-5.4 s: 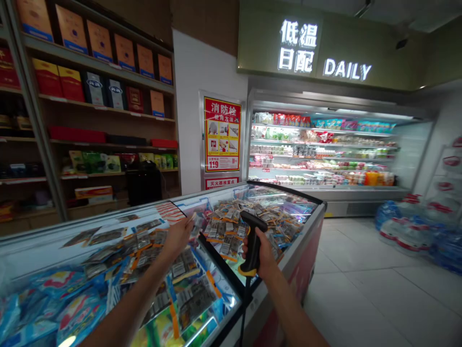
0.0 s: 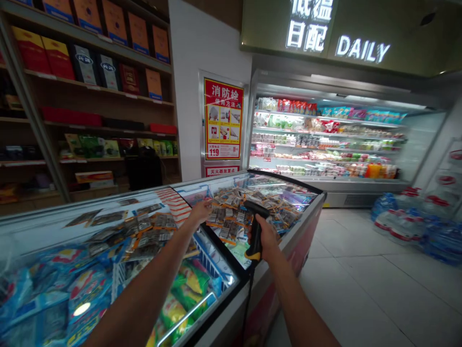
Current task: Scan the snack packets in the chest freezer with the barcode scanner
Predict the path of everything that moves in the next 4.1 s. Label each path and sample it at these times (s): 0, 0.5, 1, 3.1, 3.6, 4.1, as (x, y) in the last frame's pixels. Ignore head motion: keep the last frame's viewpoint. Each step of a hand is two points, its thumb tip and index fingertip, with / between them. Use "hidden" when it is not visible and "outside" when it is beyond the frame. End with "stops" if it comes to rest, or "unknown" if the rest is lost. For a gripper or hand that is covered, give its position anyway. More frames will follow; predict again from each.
black and yellow barcode scanner: (256, 229) (237, 237) (239, 235) (226, 239) (221, 241) (227, 238)
small orange-edged snack packet: hidden (183, 237) (193, 213) hidden hidden hidden
left hand: (212, 211)/(212, 205) (188, 231)/(186, 226) (199, 203)/(194, 203) unknown
right hand: (256, 214)/(253, 223) (236, 219)/(234, 230) (239, 217)/(236, 228) (226, 221)/(223, 232) (220, 222)/(216, 231) (227, 219)/(223, 229)

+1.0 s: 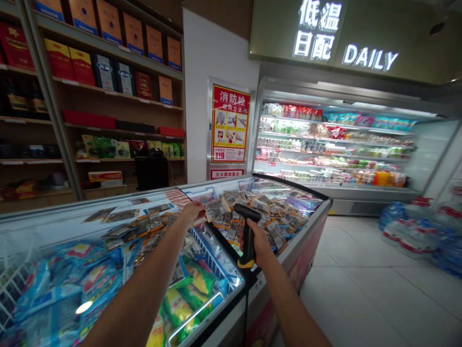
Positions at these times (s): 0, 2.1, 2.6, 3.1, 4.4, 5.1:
black and yellow barcode scanner: (248, 236) (235, 240) (230, 242) (235, 239) (246, 225) (279, 221)
small orange-edged snack packet: hidden hidden hidden (194, 216) (217, 205) hidden
right hand: (247, 218)/(244, 230) (235, 222)/(231, 233) (229, 223)/(225, 231) (236, 221)/(231, 230) (251, 210)/(243, 216) (283, 207)/(279, 214)

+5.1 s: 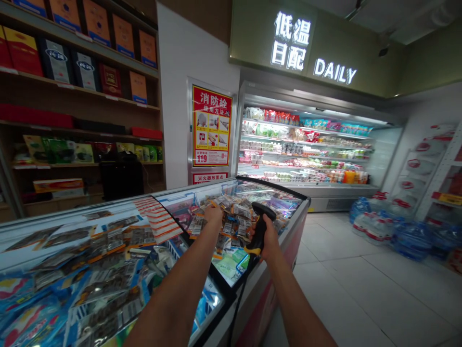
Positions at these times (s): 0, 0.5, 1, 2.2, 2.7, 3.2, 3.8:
black and yellow barcode scanner: (259, 228) (253, 232) (205, 257) (209, 252) (213, 247) (218, 247) (222, 245)
blue-edged snack packet: hidden hidden hidden (185, 222) (188, 221) (192, 220) (195, 223)
right hand: (263, 213)/(259, 221) (255, 218)/(250, 225) (206, 236)/(200, 247) (207, 229)/(205, 243) (212, 226)/(209, 238) (216, 224)/(211, 234) (222, 223)/(217, 235)

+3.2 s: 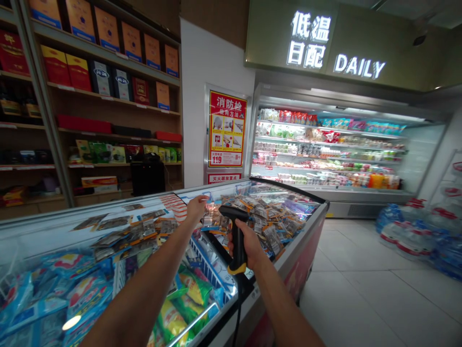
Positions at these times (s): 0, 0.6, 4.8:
left hand: (206, 202)/(209, 199) (207, 215)/(209, 203) (108, 327)/(114, 277)

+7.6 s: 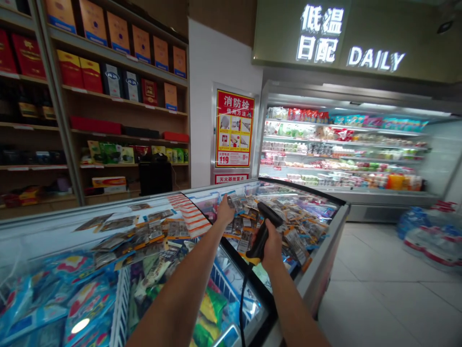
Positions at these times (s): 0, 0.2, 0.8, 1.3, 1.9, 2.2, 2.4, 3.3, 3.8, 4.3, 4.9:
black and yellow barcode scanner: (263, 231) (262, 231) (255, 237) (249, 239) (249, 243) (256, 238) (255, 238) (247, 243) (244, 247) (243, 248) (251, 242)
small orange-edged snack packet: hidden hidden hidden (187, 206) (200, 208) (211, 208) (220, 209) hidden hidden hidden hidden
small orange-edged snack packet: hidden hidden hidden hidden hidden hidden hidden (166, 230) (174, 233) (194, 211) (206, 208)
right hand: (266, 218)/(261, 224) (266, 219)/(260, 223) (257, 221)/(254, 229) (251, 223)/(244, 230) (250, 224)/(243, 232) (259, 221)/(252, 229) (259, 221)/(252, 227) (248, 225)/(243, 235) (244, 227)/(239, 240) (242, 227)/(236, 239) (252, 224)/(244, 231)

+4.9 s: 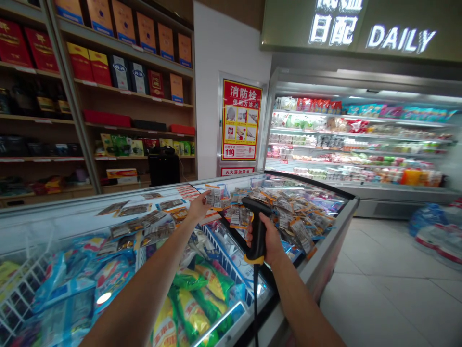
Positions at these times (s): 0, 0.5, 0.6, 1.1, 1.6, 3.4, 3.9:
black and yellow barcode scanner: (257, 229) (259, 229) (259, 229) (250, 236) (251, 234) (267, 227) (265, 228)
small orange-edged snack packet: (214, 198) (225, 201) hidden hidden hidden hidden hidden
small orange-edged snack packet: hidden hidden hidden (182, 214) hidden (234, 190) hidden
left hand: (209, 206)/(210, 191) (223, 208)/(225, 199) (216, 208)/(218, 198) (186, 220)/(181, 213) unknown
right hand: (259, 213)/(251, 219) (262, 212)/(254, 218) (261, 212)/(254, 219) (250, 217)/(244, 226) (251, 216)/(244, 224) (272, 212)/(264, 219) (269, 213)/(262, 220)

